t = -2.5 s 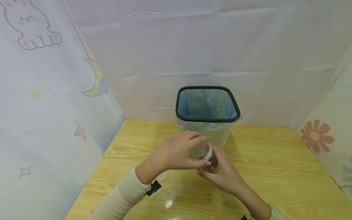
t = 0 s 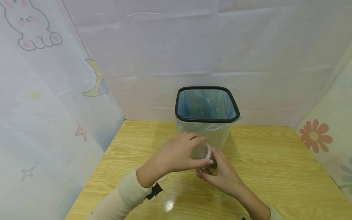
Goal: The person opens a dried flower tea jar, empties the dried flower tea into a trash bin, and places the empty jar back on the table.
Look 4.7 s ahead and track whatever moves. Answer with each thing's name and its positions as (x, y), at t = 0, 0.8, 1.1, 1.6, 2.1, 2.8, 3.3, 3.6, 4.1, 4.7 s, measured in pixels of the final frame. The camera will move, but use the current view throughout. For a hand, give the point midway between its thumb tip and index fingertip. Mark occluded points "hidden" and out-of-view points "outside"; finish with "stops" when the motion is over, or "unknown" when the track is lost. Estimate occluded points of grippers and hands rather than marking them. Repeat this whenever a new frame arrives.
left hand: (213, 151) (212, 150) (212, 158) (211, 162) (211, 161) (213, 158) (214, 153) (214, 154) (212, 159) (211, 159)

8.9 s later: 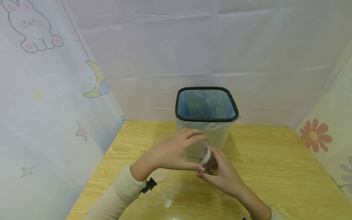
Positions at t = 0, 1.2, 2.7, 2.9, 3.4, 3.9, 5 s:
clear round screw lid: (199, 152) (198, 153) (196, 151) (196, 151) (196, 151) (194, 150) (186, 149)
left hand: (209, 154) (210, 158) (209, 154) (209, 155) (209, 154) (205, 151) (198, 151)
right hand: (204, 160) (204, 160) (203, 160) (203, 160) (204, 160) (205, 160) (213, 159)

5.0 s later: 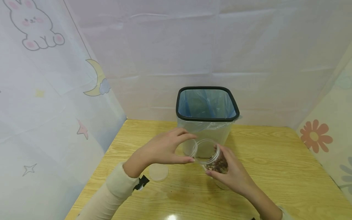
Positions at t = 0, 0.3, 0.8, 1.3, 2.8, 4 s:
clear plastic jar of dried flower tea: (212, 158) (214, 157) (218, 154) (221, 151) (235, 134) (246, 124)
clear round screw lid: (186, 148) (183, 148) (180, 149) (176, 150) (164, 151) (150, 155)
left hand: (199, 150) (197, 150) (192, 151) (189, 151) (175, 153) (160, 156)
right hand: (213, 158) (215, 157) (219, 153) (223, 150) (237, 136) (247, 130)

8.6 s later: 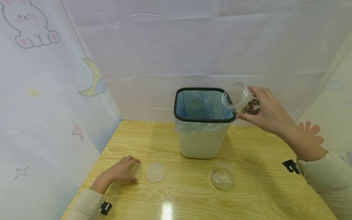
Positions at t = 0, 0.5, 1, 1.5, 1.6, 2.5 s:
left hand: (142, 174) (142, 175) (143, 174) (142, 175) (142, 175) (146, 165)

